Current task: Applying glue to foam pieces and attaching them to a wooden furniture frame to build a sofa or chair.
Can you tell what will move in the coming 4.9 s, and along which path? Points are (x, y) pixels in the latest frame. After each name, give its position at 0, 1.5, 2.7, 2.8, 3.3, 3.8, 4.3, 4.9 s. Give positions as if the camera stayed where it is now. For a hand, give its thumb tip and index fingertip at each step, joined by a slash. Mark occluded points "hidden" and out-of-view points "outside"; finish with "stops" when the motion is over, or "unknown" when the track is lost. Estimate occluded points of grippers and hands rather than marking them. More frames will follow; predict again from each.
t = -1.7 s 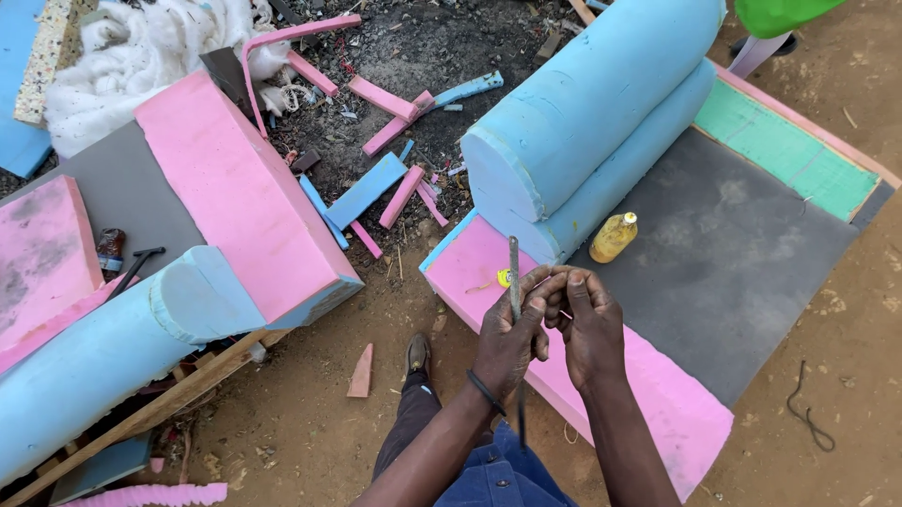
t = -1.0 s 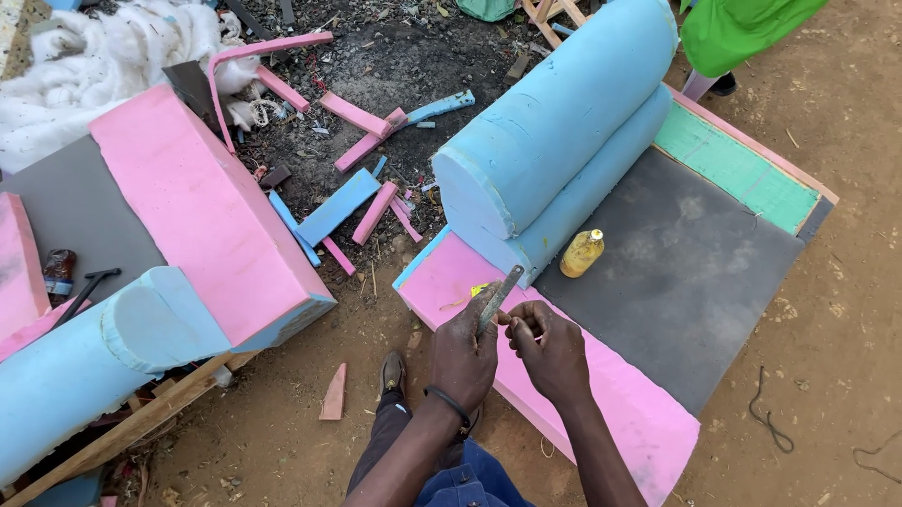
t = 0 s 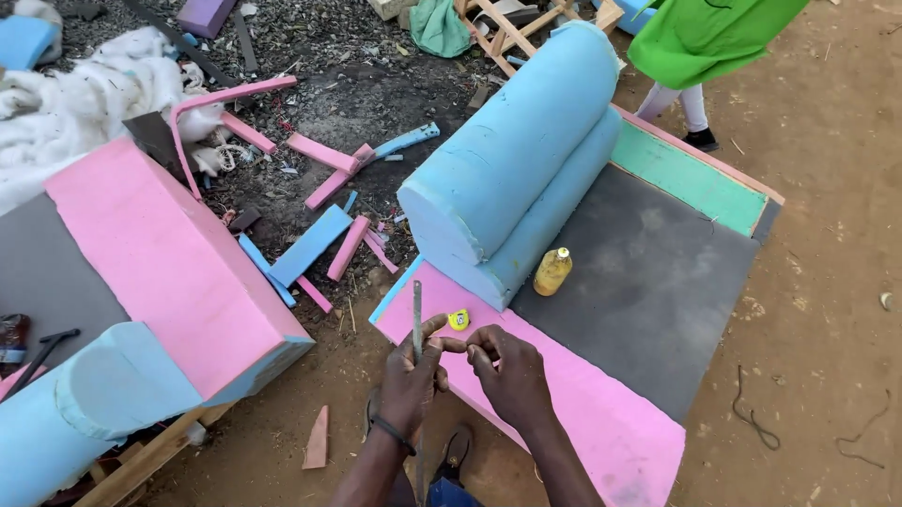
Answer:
long thin metal hacksaw blade: (419, 375) (436, 377) (564, 461) (597, 485) outside outside outside outside
left hand: (439, 338)/(446, 318) (459, 347)/(466, 328) (599, 420)/(607, 424) (637, 445)/(643, 448) outside outside outside outside
right hand: (477, 350)/(472, 351) (492, 348)/(498, 352) outside outside outside outside outside outside

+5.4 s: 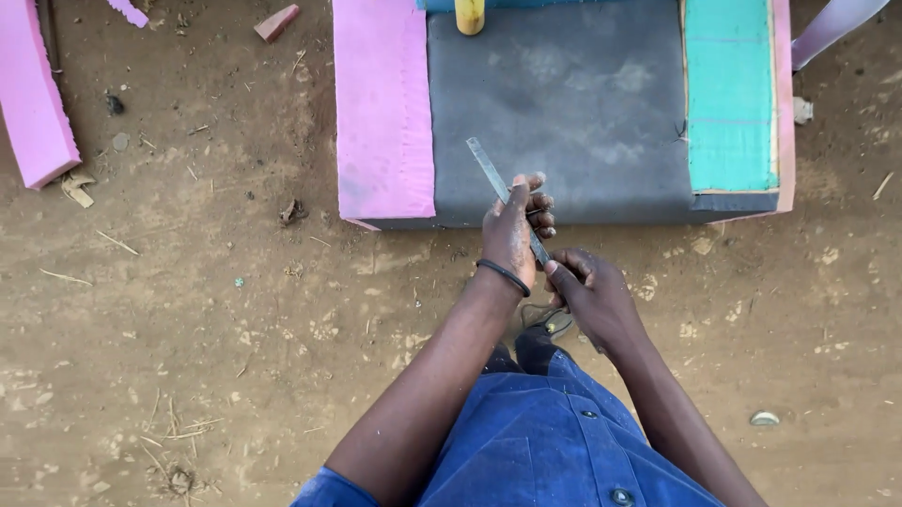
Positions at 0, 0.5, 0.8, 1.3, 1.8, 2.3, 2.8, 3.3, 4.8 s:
long thin metal hacksaw blade: (536, 245) (531, 243) (536, 228) (538, 211) (529, 215) (526, 223) (521, 230) (492, 218) (380, 152)
left hand: (521, 178)/(542, 183) (517, 193)/(538, 195) (525, 179)/(546, 180) (531, 163)/(552, 166) (518, 167)/(539, 170) (516, 175)/(537, 176) (511, 181)/(533, 183) (476, 171)/(499, 168) (390, 143)/(404, 145)
right hand: (555, 266)/(545, 269) (545, 262)/(536, 269) (552, 248)/(542, 254) (554, 235)/(544, 243) (545, 237)/(536, 247) (543, 244)/(533, 252) (537, 252)/(529, 260) (535, 275)/(529, 296) (425, 221)/(421, 213)

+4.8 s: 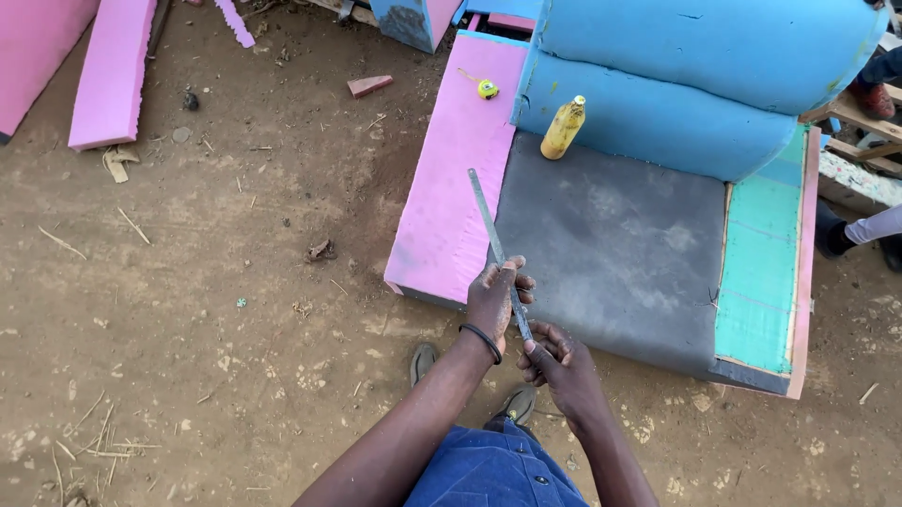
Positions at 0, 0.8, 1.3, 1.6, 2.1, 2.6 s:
right hand: (528, 343)/(520, 330) (528, 346)/(519, 347) (533, 348)/(525, 350) (533, 347)/(523, 349) (531, 350)/(522, 353) (527, 354)/(517, 354)

